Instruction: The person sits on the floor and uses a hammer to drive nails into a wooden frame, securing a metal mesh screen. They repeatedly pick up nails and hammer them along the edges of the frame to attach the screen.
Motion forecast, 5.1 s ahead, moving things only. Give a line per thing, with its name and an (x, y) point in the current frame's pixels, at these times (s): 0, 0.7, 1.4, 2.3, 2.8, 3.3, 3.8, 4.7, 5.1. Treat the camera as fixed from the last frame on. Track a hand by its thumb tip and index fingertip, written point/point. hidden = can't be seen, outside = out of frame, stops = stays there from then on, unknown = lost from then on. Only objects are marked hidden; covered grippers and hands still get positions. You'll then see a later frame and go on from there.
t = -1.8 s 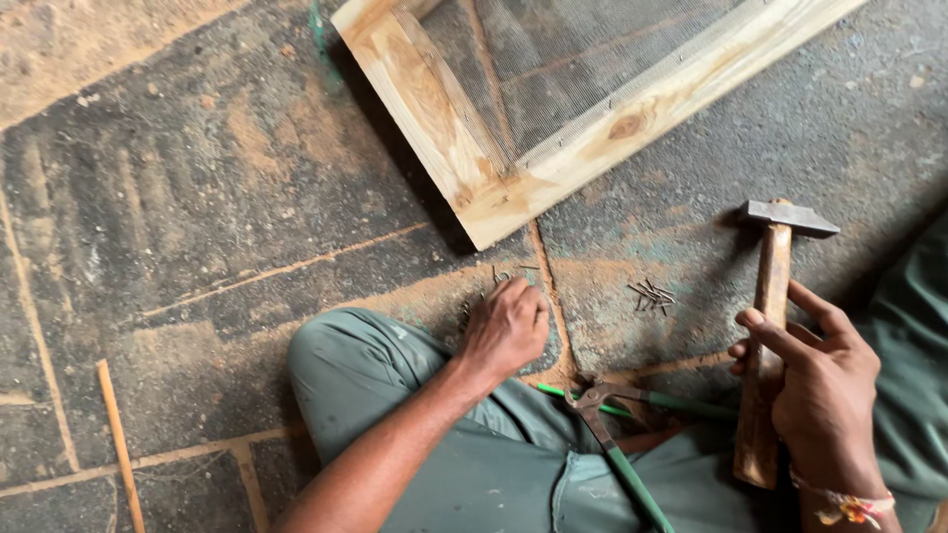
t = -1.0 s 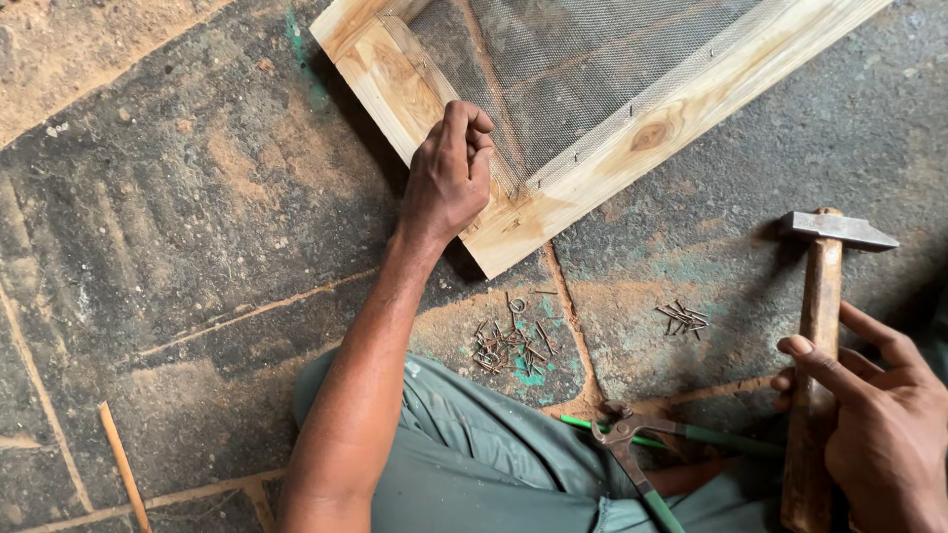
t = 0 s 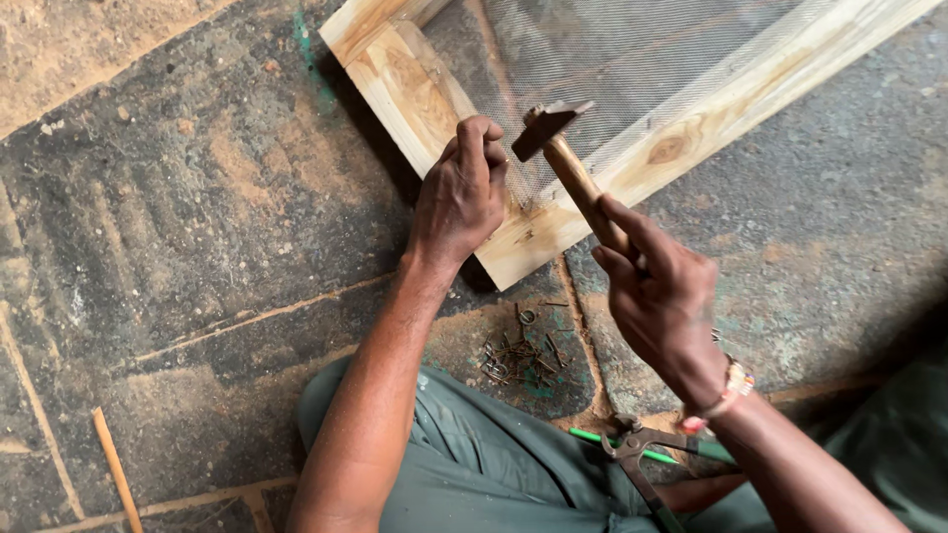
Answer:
hammer with wooden handle: (588, 197) (580, 177) (565, 188) (562, 180) (573, 196) (815, 335) (810, 338) (801, 332) (802, 327)
small metal nail: (505, 161) hidden hidden hidden hidden hidden (473, 142) stops
left hand: (495, 156)/(492, 128) (456, 122)/(415, 87) (436, 115)/(379, 100) (429, 109)/(379, 93) (430, 117)/(378, 102) (517, 284)/(513, 310) (525, 349)/(527, 343) (467, 200)/(470, 200) (453, 97)/(449, 97)
right hand: (601, 242)/(604, 194) (590, 226)/(599, 188) (581, 239)/(584, 203) (583, 219)/(580, 193) (597, 235)/(586, 208) (811, 338)/(832, 305) (799, 340)/(823, 305) (785, 345)/(816, 314) (787, 350)/(823, 318)

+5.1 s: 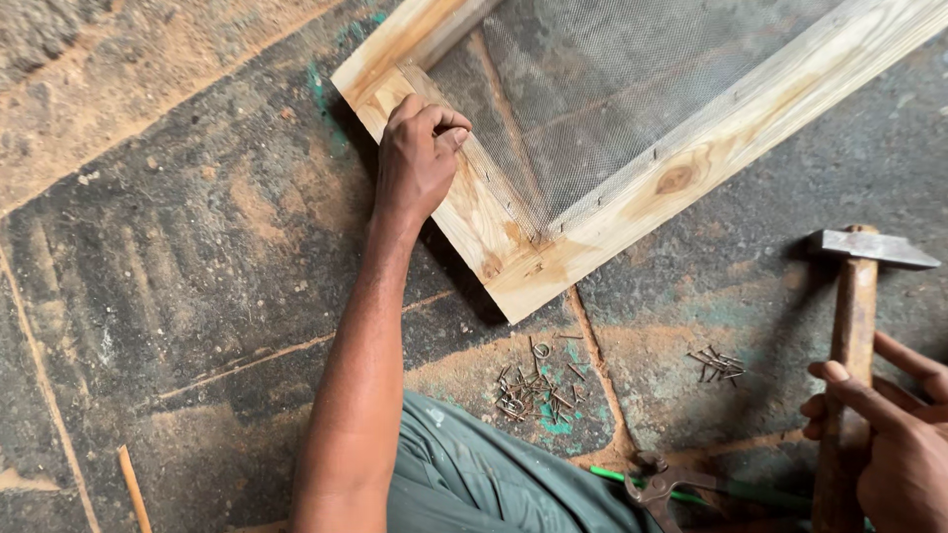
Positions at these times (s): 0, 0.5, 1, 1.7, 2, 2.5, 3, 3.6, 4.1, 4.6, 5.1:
hammer with wooden handle: (852, 348) (831, 305) (559, 165) (559, 152) (537, 150) (522, 164) (516, 169) (511, 167) (511, 179) (520, 165) (523, 163)
left hand: (464, 129)/(461, 129) (469, 135)/(464, 134) (463, 135)/(460, 137) (465, 136)/(460, 137) (463, 140)/(457, 136) (467, 140)/(455, 135) (418, 142)/(401, 110) (417, 148)/(399, 111) (414, 148)/(394, 109) (416, 149)/(394, 110) (418, 155)/(397, 113)
right hand: (836, 375)/(875, 338) (797, 339)/(850, 284) (560, 193)/(561, 150) (565, 187)/(570, 146) (549, 188)/(548, 149) (536, 206)/(530, 175) (542, 215)/(533, 186) (538, 213)/(524, 179) (535, 220)/(541, 181) (538, 202)/(541, 170) (548, 200)/(536, 173)

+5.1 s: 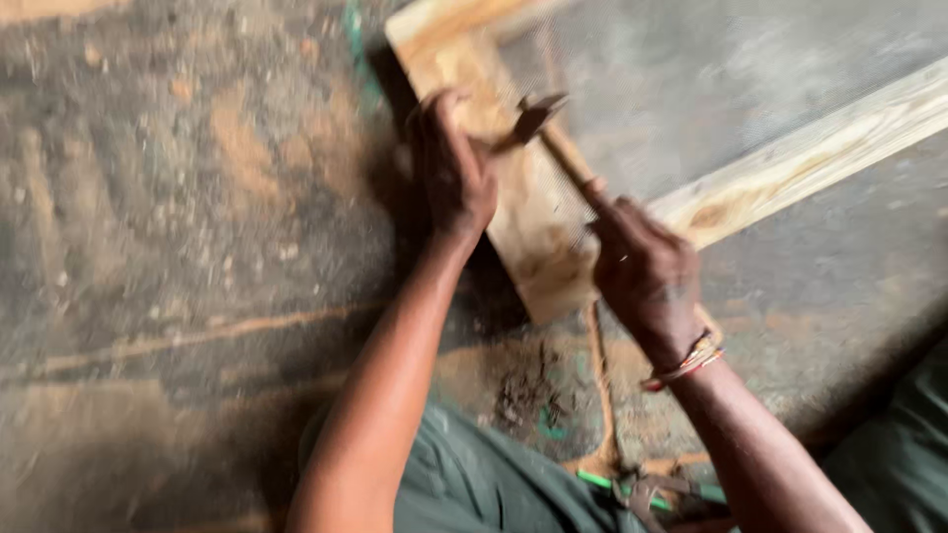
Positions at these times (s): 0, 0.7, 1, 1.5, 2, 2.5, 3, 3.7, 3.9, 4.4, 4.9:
hammer with wooden handle: (584, 178) (599, 174) (713, 260) (826, 397) (807, 390) (811, 393) (774, 374) (776, 382) (780, 380) (709, 240) (568, 132)
left hand: (463, 141)/(461, 92) (463, 122)/(458, 77) (466, 129)/(465, 91) (522, 328)/(523, 327) (530, 353)/(519, 341) (532, 346)/(527, 336) (488, 172)/(483, 182) (478, 58)/(485, 45) (467, 52)/(490, 37) (476, 63)/(475, 44) (482, 66)/(473, 47)
right hand: (599, 219)/(596, 191) (616, 216)/(599, 185) (718, 306)/(745, 262) (815, 405)/(841, 373) (793, 399)/(826, 371) (793, 403)/(830, 371) (753, 401)/(793, 374) (750, 402)/(812, 400) (757, 402)/(818, 398) (696, 306)/(748, 241) (562, 186)/(573, 131)

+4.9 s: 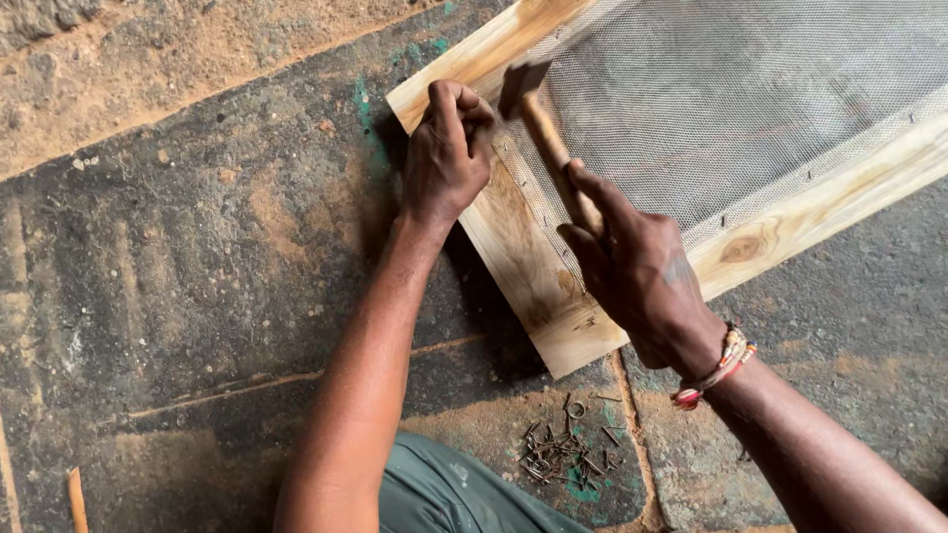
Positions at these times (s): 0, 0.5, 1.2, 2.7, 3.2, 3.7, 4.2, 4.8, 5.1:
hammer with wooden handle: (566, 175) (561, 170) (526, 148) (501, 168) (876, 361) outside outside outside outside
wooden frame with mesh screen: (667, 155) (667, 155) (667, 155) (667, 155) (667, 155) (667, 155) (667, 155) (896, 42) (945, 32)
left hand: (482, 119)/(467, 104) (488, 119)/(459, 97) (424, 122)/(383, 96) (426, 119)/(390, 97) (562, 104)/(530, 52) (695, 114)/(662, 43) (559, 43)/(478, 20) (476, 82)/(421, 94) (470, 74)/(421, 105)
right hand: (566, 230)/(571, 173) (563, 229)/(570, 169) (544, 228)/(555, 167) (568, 233)/(554, 173) (815, 410)/(868, 334) (864, 374)/(923, 345) (876, 371)/outside (663, 398)/(711, 310) (717, 425)/(725, 338)

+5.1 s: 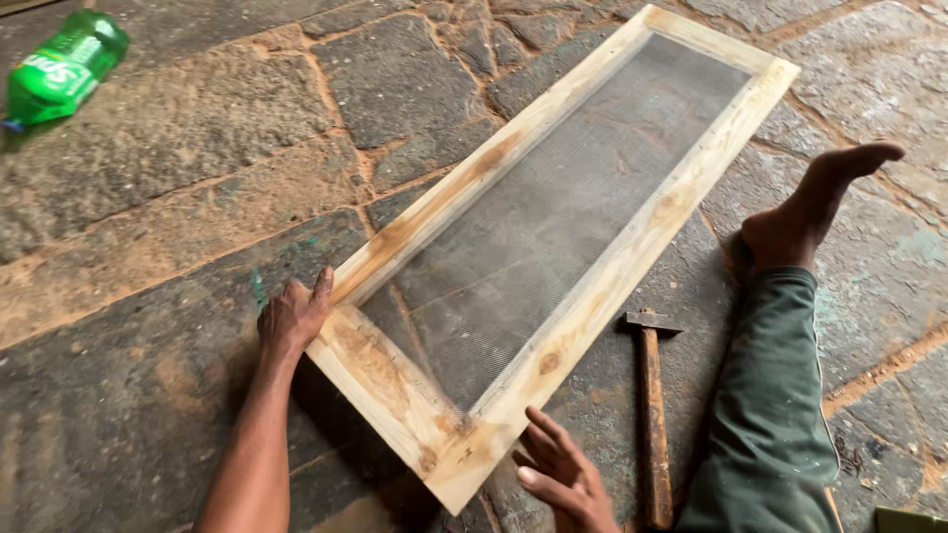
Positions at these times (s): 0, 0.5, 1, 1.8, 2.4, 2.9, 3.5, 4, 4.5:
wooden frame with mesh screen: (555, 222) (534, 263) (308, 382) (371, 320) (296, 327) (309, 326) (315, 343) stops
left hand: (331, 269)/(303, 292) (255, 332)/(236, 402) outside (167, 449)/(207, 456) (269, 414)/(275, 404) (289, 476)/(286, 466) (460, 490)/(466, 483) (457, 483)/(455, 482) (453, 487)/(456, 488)
right hand: (531, 477)/(538, 414) (579, 412)/(581, 395) (508, 427)/(474, 421) (614, 389)/(602, 381) (602, 263)/(608, 262) (581, 332)/(611, 308) (593, 385)/(621, 346) (645, 410)/(671, 371) (637, 407)/(667, 375)

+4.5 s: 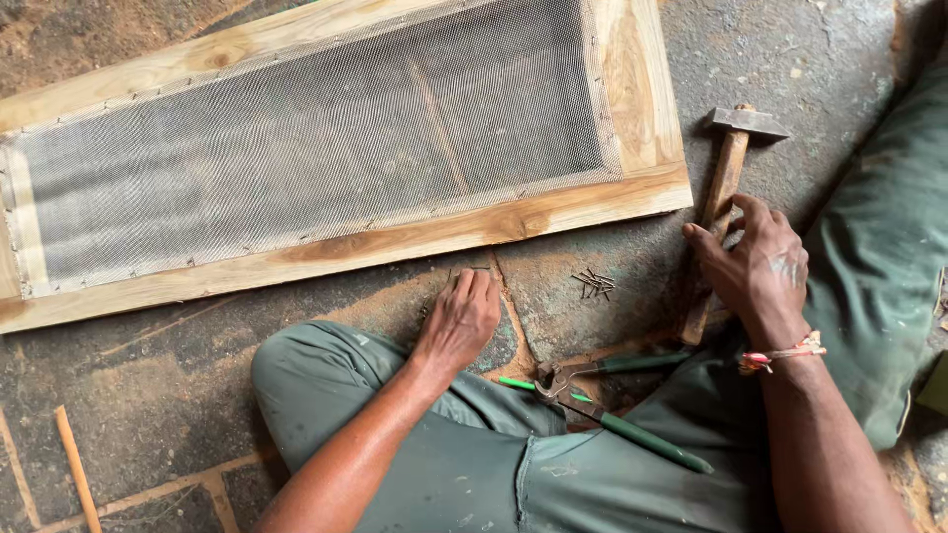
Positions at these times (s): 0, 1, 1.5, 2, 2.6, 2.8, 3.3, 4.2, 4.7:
hammer with wooden handle: (718, 215) (718, 215) (718, 215) (718, 215) (718, 215) (718, 215) (752, 211) (629, 190) (625, 175)
small metal nail: hidden (499, 278) (564, 169) (561, 178) (561, 180) (561, 181) (567, 182) (572, 181) hidden
left hand: (476, 291)/(479, 293) (493, 286)/(494, 282) (564, 169)/(560, 170) (557, 172)/(550, 181) (555, 173)/(555, 180) (557, 172)/(556, 178) (563, 173)/(559, 180) (563, 177)/(562, 176) (517, 154)/(499, 127)
right hand: (689, 233)/(738, 201) (688, 229)/(734, 200) (689, 224)/(734, 198) (689, 223)/(736, 195) (691, 222)/(739, 192) (691, 226)/(737, 200) (725, 211)/(748, 193) (664, 253)/(652, 207) (665, 240)/(659, 193)

